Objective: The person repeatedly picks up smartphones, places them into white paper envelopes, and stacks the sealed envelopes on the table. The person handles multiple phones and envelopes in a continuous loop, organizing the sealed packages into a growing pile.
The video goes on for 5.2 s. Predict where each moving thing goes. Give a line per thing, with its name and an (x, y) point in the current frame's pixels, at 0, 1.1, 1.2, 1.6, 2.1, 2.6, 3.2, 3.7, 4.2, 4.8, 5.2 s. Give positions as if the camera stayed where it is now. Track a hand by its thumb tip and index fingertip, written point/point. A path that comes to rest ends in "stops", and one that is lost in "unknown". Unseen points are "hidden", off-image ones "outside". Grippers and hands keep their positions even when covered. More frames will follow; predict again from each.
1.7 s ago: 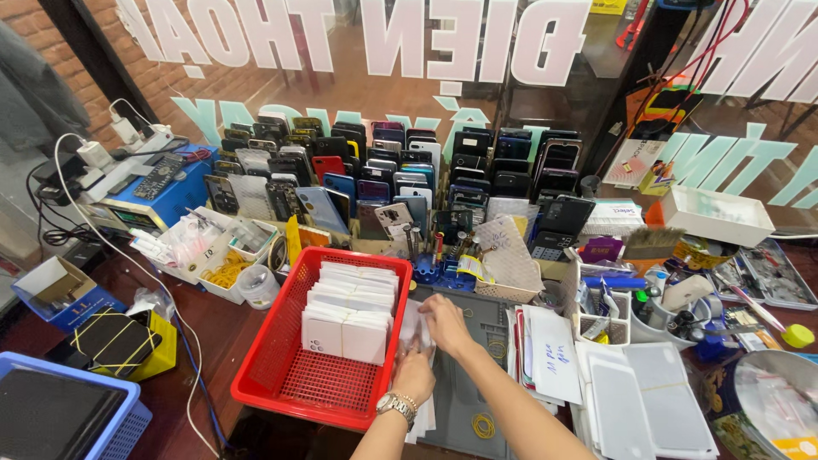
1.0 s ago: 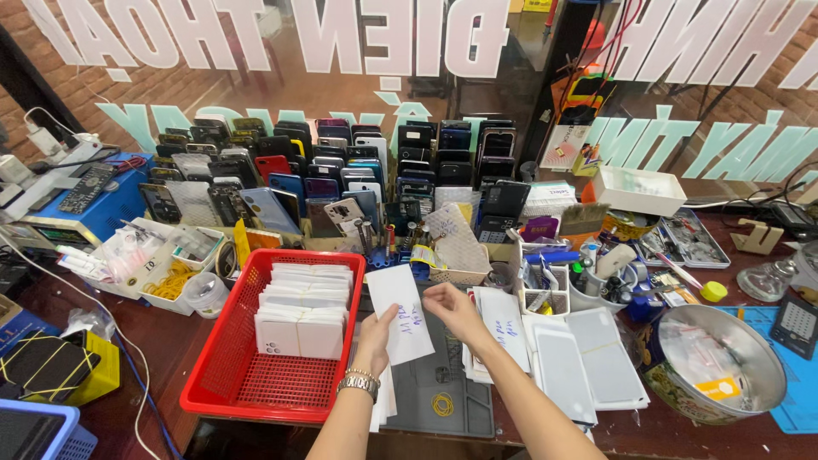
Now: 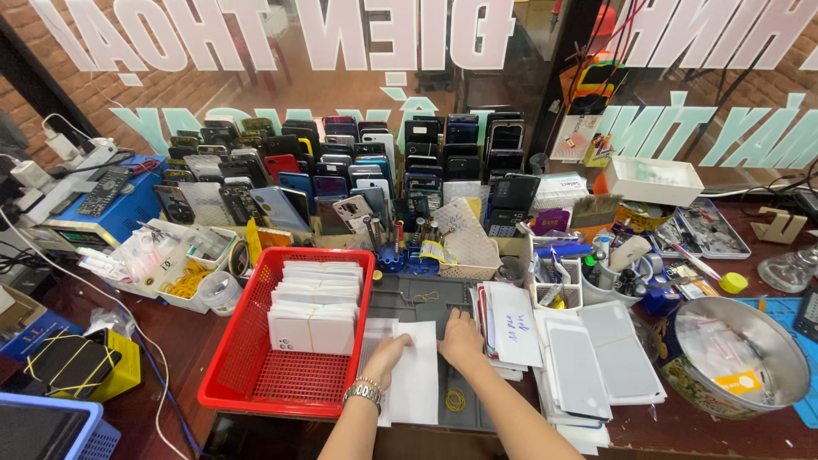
white envelope marked '11 Pro đen': (414, 372) (449, 314) (453, 319) (434, 353) (382, 371) (397, 353) (413, 357) (418, 340) hidden hidden (413, 338)
dark green phone back panel: hidden (430, 306) (429, 307) (421, 314) (407, 322) (429, 309) (434, 317) (462, 258) (451, 256) (442, 288) (412, 315)
dark gray phone back panel: hidden (457, 298) (462, 298) (460, 301) (438, 319) (447, 338) stops
left hand: (411, 343)/(408, 345) (426, 305)/(435, 309) (427, 304)/(435, 309) (411, 310)/(416, 313) (399, 320)/(402, 324) (412, 314)/(418, 311) (416, 309)/(416, 307) (416, 302)/(419, 308) (428, 314)/(430, 313) (423, 309)/(431, 319) (400, 283)/(407, 287)
right hand: (434, 343)/(457, 313) (451, 298)/(450, 284) (459, 292)/(457, 280) (469, 298)/(460, 286) (457, 319)/(458, 294) (437, 298)/(434, 296) (438, 318)/(435, 295) (491, 260)/(492, 255) (474, 246)/(475, 236) (447, 267)/(444, 247) (425, 309)/(427, 292)

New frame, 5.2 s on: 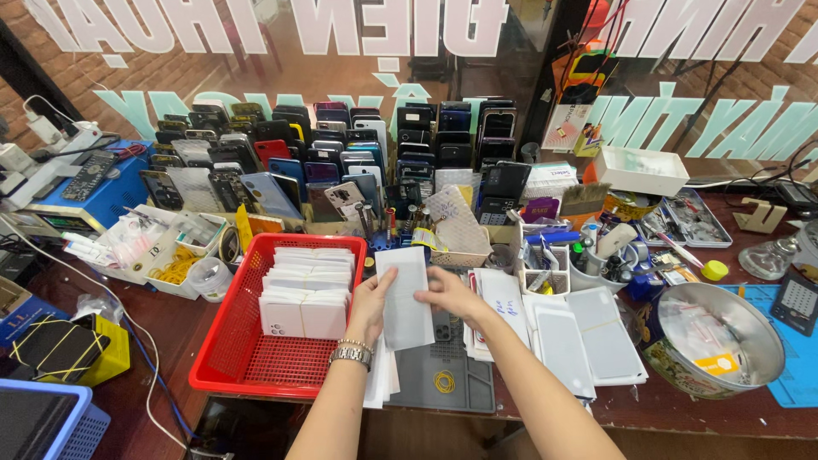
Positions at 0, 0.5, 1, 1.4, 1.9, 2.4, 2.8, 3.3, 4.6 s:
white envelope marked '11 Pro đen': (404, 299) (414, 315) (436, 336) stops
stack of labeled white envelopes: (382, 377) (372, 334) (375, 333) (374, 330) (391, 318) (399, 317) (392, 320) (396, 315) (367, 339)
translucent envelope marked '11 Pro': hidden hidden hidden hidden (406, 323) (413, 317) (434, 302) (441, 293) (431, 302)
left hand: (393, 270)/(401, 274) (382, 344)/(365, 320) (372, 330)/(360, 323) (374, 323)/(364, 318) (393, 307)/(411, 304) (391, 298)/(412, 298) (390, 301)/(410, 299) (408, 331)/(372, 300) (430, 312)/(440, 292)
right hand: (419, 296)/(420, 279) (434, 317)/(436, 294) (382, 338)/(385, 344) (377, 342)/(377, 343) (411, 304)/(416, 290) (425, 296)/(429, 294) (438, 288)/(436, 287) (453, 289)/(452, 280) (437, 293)/(433, 291)

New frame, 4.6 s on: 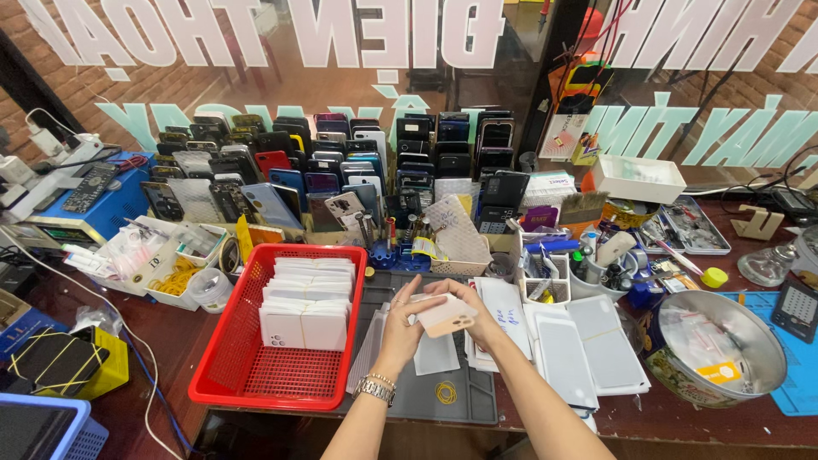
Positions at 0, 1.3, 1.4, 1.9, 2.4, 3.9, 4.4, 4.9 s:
stack of labeled white envelopes: (368, 348) (395, 327) (393, 324) (400, 307) (401, 312) (379, 306) (389, 316) (391, 316)
translucent envelope marked '11 Pro': (432, 310) (453, 311) (453, 313) hidden hidden (419, 360) stops
white envelope marked 'Xanh 11 Pro': hidden hidden hidden (398, 292) (403, 301) (399, 295) (405, 310) (408, 321)
left hand: (431, 320)/(441, 299) (394, 345)/(373, 309) (382, 330)/(376, 310) (398, 299)/(402, 289) (383, 283)/(408, 287) (397, 299)/(394, 291) (405, 313)/(402, 307) (408, 319)/(406, 313)
right hand: (438, 301)/(433, 299) (451, 321)/(467, 295) (451, 322)/(464, 292) (426, 301)/(431, 293) (419, 302)/(427, 297) (425, 321)/(422, 307) (426, 266)/(421, 263) (433, 291)/(432, 285)

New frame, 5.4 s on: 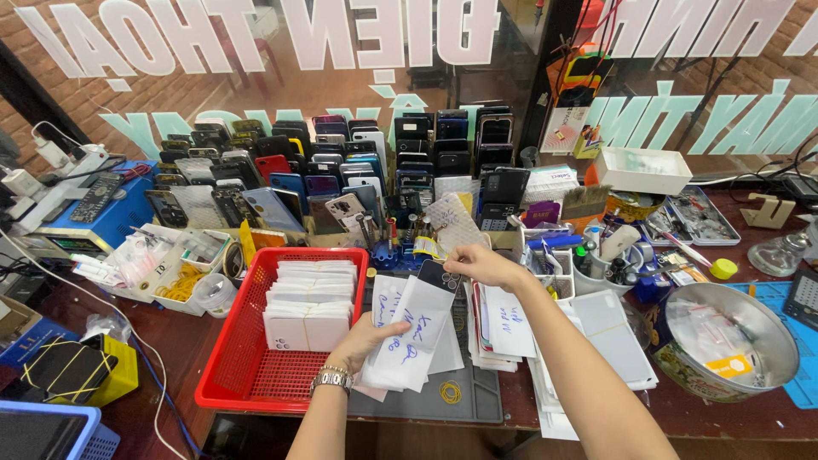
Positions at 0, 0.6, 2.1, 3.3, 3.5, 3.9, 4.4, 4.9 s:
stack of labeled white envelopes: (391, 332) (409, 299) (388, 327) (382, 321) (381, 322) (387, 323) (397, 324) (402, 307)
gold phone back panel: hidden hidden (439, 317) (409, 375) stops
plain white envelope: hidden hidden (439, 317) (409, 377) stops
white envelope marked 'Xanh 11 Pro': (414, 332) (415, 287) hidden hidden hidden hidden hidden hidden
left hand: (406, 328)/(409, 322) (422, 313)/(413, 294) (384, 301)/(394, 298) (374, 299)/(385, 290) (374, 300)/(384, 292) (384, 306)/(397, 299) (386, 310)/(394, 305) (391, 287)/(398, 276)
right hand: (446, 269)/(449, 274) (425, 278)/(420, 280) (449, 294)/(458, 274) (442, 301)/(431, 293) (445, 299)/(434, 290) (443, 295)/(434, 285) (447, 289)/(448, 286) (422, 296)/(422, 284)

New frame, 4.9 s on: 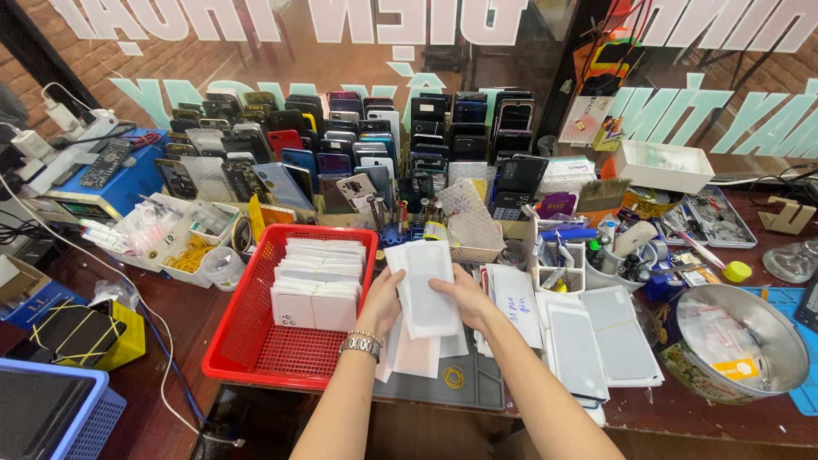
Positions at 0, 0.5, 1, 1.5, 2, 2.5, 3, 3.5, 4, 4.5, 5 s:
stack of labeled white envelopes: (412, 291) (473, 291) (452, 307) (479, 276) (484, 282) (451, 299) (450, 300) (455, 303) (453, 347) stops
translucent envelope marked '11 Pro': hidden (400, 305) (391, 287) (412, 293) (415, 299) (418, 304) (409, 321) (387, 287) (379, 277) (405, 312) (392, 259)
gold phone back panel: (417, 353) (424, 329) (411, 310) hidden hidden hidden hidden (415, 305) (415, 300) (428, 291) (422, 292)
plain white envelope: (417, 354) (424, 332) (411, 310) (463, 266) (450, 272) (438, 277) (426, 282) (416, 305) (415, 300) (427, 291) (420, 293)
left hand: (402, 271)/(409, 261) (427, 341)/(383, 302) (419, 310)/(414, 298) (405, 288)/(416, 284) (394, 271)/(436, 274) (417, 286)/(420, 292) (398, 304)/(391, 294) (403, 292)/(403, 287) (398, 283)/(376, 268) (394, 282)/(388, 265) (408, 267)/(412, 267)
right hand: (433, 282)/(433, 270) (478, 284)/(482, 275) (455, 297)/(451, 292) (489, 272)/(481, 267) (490, 276)/(477, 271) (455, 287)/(447, 283) (456, 289)/(454, 282) (457, 295)/(456, 284) (441, 298)/(444, 294) (440, 294)/(444, 285) (433, 317)/(428, 310)

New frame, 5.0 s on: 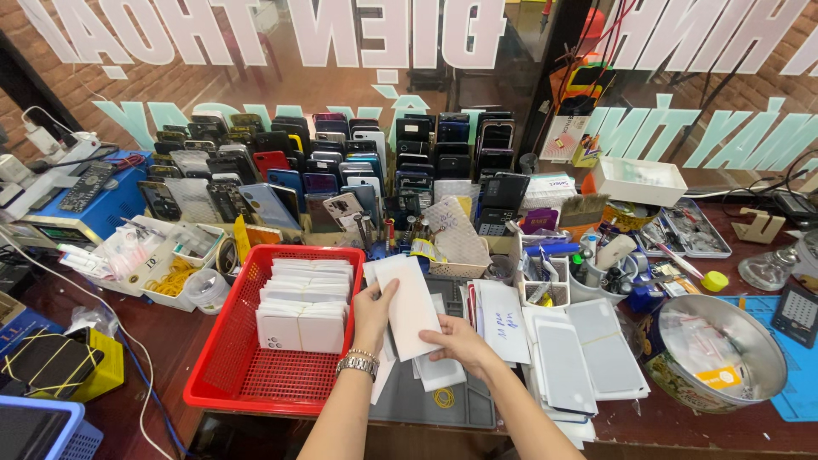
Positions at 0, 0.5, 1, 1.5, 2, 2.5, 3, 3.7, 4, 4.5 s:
translucent envelope marked '11 Pro': (380, 275) (405, 362) (392, 335) (390, 282) (378, 289) (406, 326) (406, 332) (406, 333) (406, 328) (415, 344)
gold phone back panel: (409, 308) (423, 312) (463, 300) (440, 357) (425, 376) (461, 260) (444, 252) (427, 276) (409, 317) (414, 348)
plain white envelope: (409, 308) (420, 328) (411, 340) (408, 315) (401, 315) hidden hidden hidden hidden hidden
left hand: (396, 282)/(400, 282) (420, 309)/(420, 311) (408, 316)/(401, 325) (391, 303)/(397, 288) (373, 282)/(333, 241) (407, 307)/(409, 304) (409, 312)/(411, 309) (403, 307)/(411, 307) (400, 304)/(406, 302) (393, 326)/(386, 314)
right hand: (422, 332)/(418, 325) (435, 282)/(437, 273) (479, 265)/(475, 266) (446, 320)/(443, 320) (417, 339)/(415, 341) (492, 245)/(492, 240) (476, 244)/(478, 237) (446, 253)/(447, 241) (422, 278)/(418, 272) (427, 326)/(430, 312)

